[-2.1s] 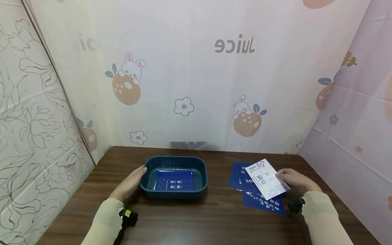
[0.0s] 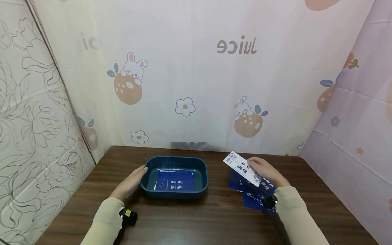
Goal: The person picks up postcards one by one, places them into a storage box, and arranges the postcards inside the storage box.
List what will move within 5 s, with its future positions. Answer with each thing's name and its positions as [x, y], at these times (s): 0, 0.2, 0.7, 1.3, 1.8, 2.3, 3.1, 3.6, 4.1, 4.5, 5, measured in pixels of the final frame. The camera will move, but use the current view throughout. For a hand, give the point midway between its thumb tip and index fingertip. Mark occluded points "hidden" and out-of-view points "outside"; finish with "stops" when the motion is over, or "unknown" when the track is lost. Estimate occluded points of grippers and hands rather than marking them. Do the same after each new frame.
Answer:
white postcard with blue Chinese characters: [243, 169] [238, 167] [225, 167] [213, 167] [200, 166] [185, 164] [174, 171] [170, 177] [170, 179] [170, 180] [170, 182]
right hand: [254, 162] [248, 160] [235, 159] [222, 159] [208, 157] [193, 153] [184, 160] [180, 166] [179, 170] stops

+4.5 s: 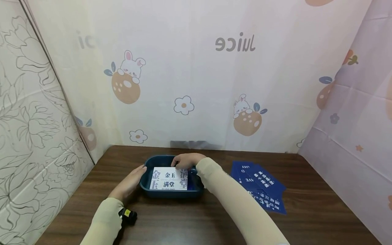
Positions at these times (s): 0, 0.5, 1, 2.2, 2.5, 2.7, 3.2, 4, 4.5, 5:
right hand: [179, 169] [179, 170] [178, 172] [198, 168] [214, 167] [223, 167] [244, 167] [264, 170] [272, 173] [273, 176]

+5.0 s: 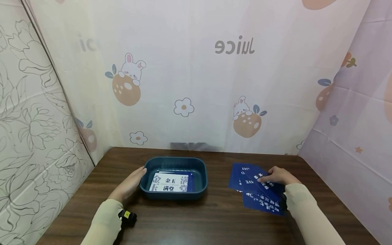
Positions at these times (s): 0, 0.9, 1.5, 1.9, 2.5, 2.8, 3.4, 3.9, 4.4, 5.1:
blue postcard with two lines of white Chinese text: [264, 182] [264, 182] [264, 182] [264, 182] [263, 181] [262, 181] [259, 177] [257, 176] [254, 175] [240, 167]
right hand: [272, 178] [271, 179] [270, 182] [270, 177] [270, 176] [271, 173] [267, 168] [267, 165] [265, 165] [248, 156]

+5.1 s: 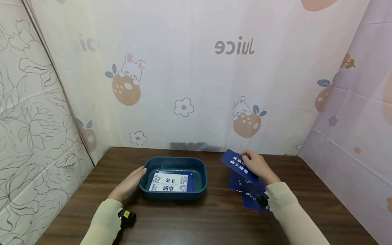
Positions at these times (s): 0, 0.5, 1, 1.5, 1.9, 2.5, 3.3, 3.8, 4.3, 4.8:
blue postcard with two lines of white Chinese text: [240, 167] [226, 167] [210, 168] [195, 166] [186, 169] [182, 172] [182, 179] [182, 182] stops
right hand: [247, 156] [233, 156] [216, 156] [201, 154] [192, 155] [187, 160] [185, 167] [185, 167] [185, 168] [190, 167]

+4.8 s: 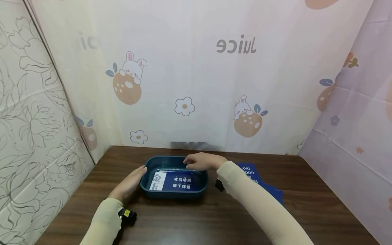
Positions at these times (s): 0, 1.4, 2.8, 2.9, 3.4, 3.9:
right hand: [191, 167] [233, 166] [258, 174] stops

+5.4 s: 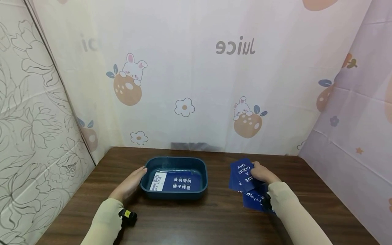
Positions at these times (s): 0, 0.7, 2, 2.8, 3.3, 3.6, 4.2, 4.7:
blue HAVE A GOOD DAY postcard: [245, 175] [243, 168] [224, 160] [198, 163] [186, 165] [181, 165] [170, 174] [169, 178]
right hand: [260, 169] [256, 162] [232, 151] [204, 152] [191, 152] [185, 154] [175, 162] [175, 166]

